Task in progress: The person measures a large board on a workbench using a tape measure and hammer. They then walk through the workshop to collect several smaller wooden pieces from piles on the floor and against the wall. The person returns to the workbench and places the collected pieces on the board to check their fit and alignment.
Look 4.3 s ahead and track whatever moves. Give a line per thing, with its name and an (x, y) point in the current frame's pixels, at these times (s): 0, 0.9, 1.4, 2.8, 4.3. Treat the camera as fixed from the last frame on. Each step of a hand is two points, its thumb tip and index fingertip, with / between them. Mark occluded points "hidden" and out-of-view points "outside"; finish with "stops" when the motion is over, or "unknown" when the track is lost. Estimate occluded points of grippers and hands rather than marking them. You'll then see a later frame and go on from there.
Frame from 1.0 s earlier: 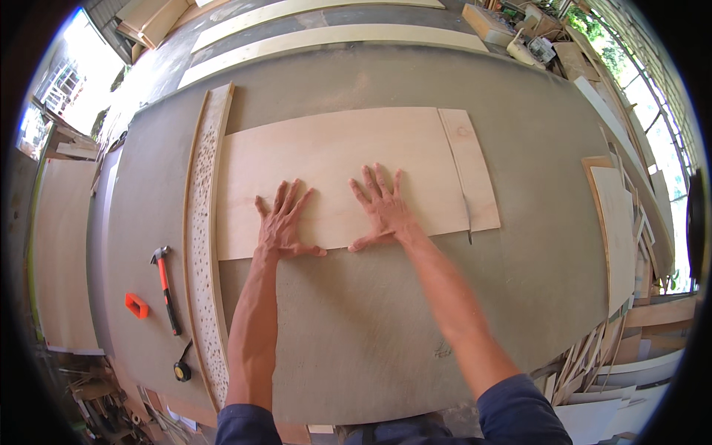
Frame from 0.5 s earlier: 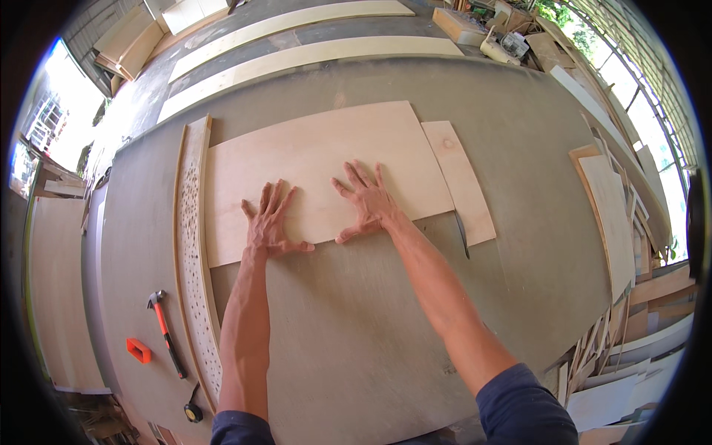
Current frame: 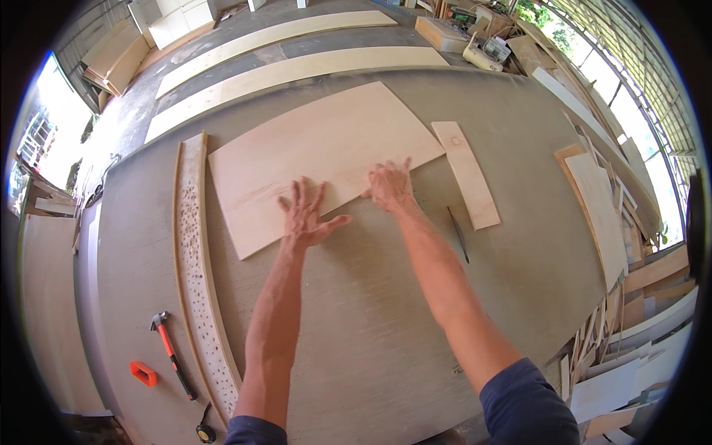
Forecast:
cut plywood panel: (317, 159) (324, 148) (356, 168) (604, 231) (604, 231)
narrow plywood offcut: (467, 172) (467, 172) (467, 172) (467, 172) (669, 232)
left hand: (349, 223)/(323, 185) (256, 213)/(253, 212) (308, 337)/(290, 285) (525, 319)/(519, 317) (523, 318)/(516, 315)
right hand: (366, 196)/(376, 181) (330, 198)/(335, 203) (430, 264)/(417, 242) (546, 196)/(539, 203) (635, 242)/(650, 236)

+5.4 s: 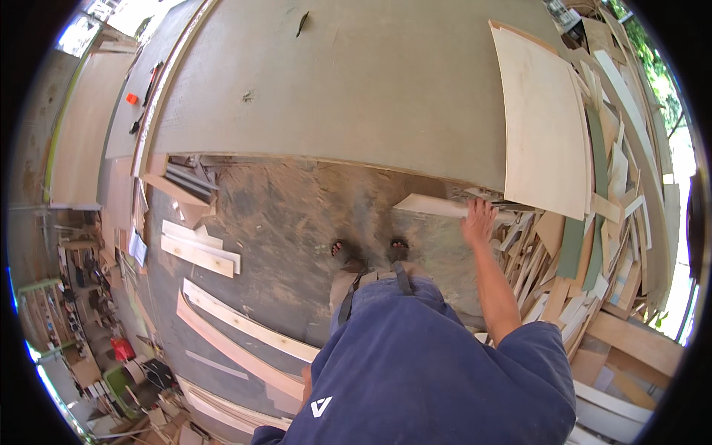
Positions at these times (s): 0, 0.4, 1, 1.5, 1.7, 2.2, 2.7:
large plywood sheet: (443, 207) (430, 239) (330, 193) (251, 115) (235, 62) (196, 26) (189, 75)
left hand: (314, 356)/(316, 358) (323, 322)/(323, 320) (252, 263)/(264, 263) (156, 191)/(164, 176) (136, 158)/(151, 141) (102, 117)/(124, 109) outside/(168, 3)
right hand: (468, 221)/(471, 200) (454, 250)/(453, 244) (473, 211)/(479, 202) (467, 197)/(456, 178) (420, 182)/(410, 163) (370, 155)/(365, 147) (279, 139)/(280, 115)

